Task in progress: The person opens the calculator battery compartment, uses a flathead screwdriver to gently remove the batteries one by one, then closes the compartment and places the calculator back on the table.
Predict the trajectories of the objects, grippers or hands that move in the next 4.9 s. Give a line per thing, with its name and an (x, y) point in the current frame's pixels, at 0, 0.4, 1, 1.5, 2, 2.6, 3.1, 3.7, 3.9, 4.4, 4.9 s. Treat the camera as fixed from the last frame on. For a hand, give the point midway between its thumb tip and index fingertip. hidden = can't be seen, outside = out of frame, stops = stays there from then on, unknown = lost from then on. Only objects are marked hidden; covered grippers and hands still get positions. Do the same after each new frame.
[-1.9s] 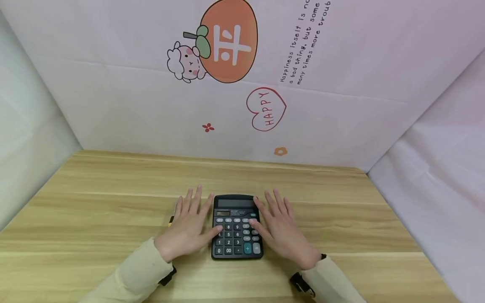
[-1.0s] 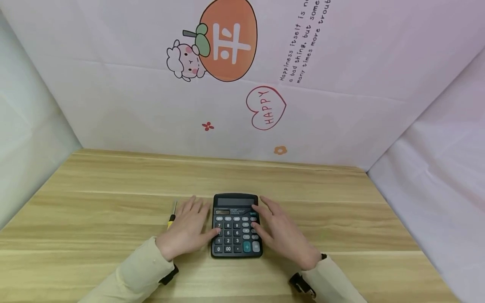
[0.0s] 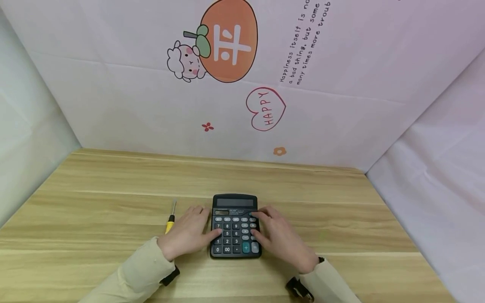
left hand: (220, 220) (221, 222) (220, 221) (222, 222) (222, 222) (223, 223) (223, 223) (226, 215) (225, 214) (218, 206) (219, 210)
right hand: (257, 223) (257, 223) (256, 223) (256, 223) (255, 223) (256, 223) (252, 224) (248, 224) (246, 222) stops

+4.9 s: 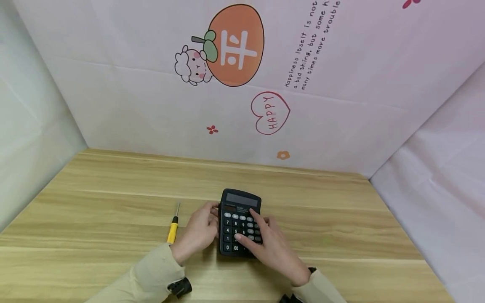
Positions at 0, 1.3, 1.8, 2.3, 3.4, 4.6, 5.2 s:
left hand: (223, 212) (224, 210) (228, 212) (233, 210) (241, 214) (242, 214) (245, 217)
right hand: (248, 222) (247, 219) (247, 219) (246, 219) (246, 215) (248, 216) (256, 213)

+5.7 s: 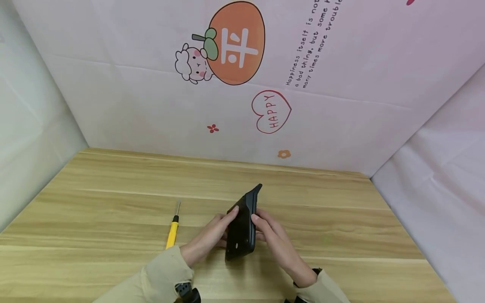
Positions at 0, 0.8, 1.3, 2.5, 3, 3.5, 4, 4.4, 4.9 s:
black desktop calculator: (243, 222) (243, 225) (243, 225) (240, 225) (239, 226) (238, 226) (238, 226) stops
left hand: (242, 216) (238, 216) (235, 215) (227, 215) (226, 214) (225, 214) (224, 216) (223, 221) (223, 224)
right hand: (254, 211) (259, 213) (261, 214) (264, 215) (267, 217) (265, 218) (265, 219) (263, 222) (260, 226)

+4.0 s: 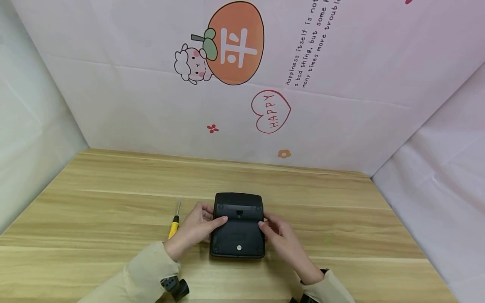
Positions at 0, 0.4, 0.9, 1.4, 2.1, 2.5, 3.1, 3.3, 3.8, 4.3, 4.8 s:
left hand: (225, 216) (224, 221) (223, 224) stops
right hand: (265, 218) (263, 222) (260, 226) (258, 228) (258, 229) (259, 229) (258, 230) (259, 230) (259, 230) (258, 230) (257, 222)

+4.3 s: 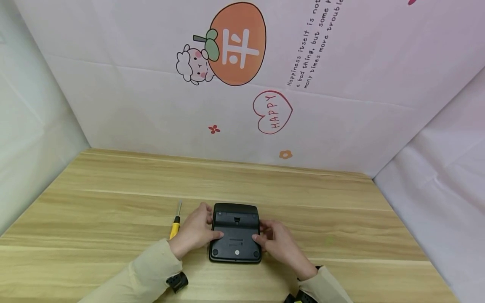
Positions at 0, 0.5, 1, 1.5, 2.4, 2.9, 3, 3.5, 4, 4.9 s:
right hand: (260, 230) (259, 223) (250, 219) (245, 219) (240, 216) (240, 217) (240, 217) (240, 212) (240, 211) (244, 211)

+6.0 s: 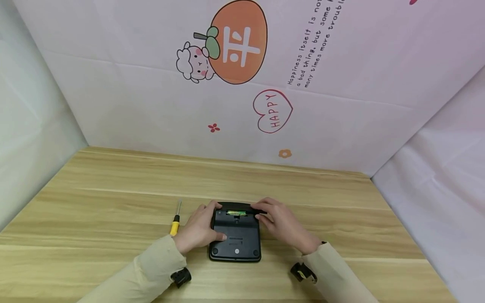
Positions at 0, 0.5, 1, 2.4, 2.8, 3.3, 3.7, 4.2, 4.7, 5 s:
black battery compartment cover: (258, 210) (270, 207) (277, 218) (282, 220) stops
right hand: (258, 211) (269, 210) (277, 217) (283, 219) (277, 217) (267, 217) (253, 221) (248, 227) stops

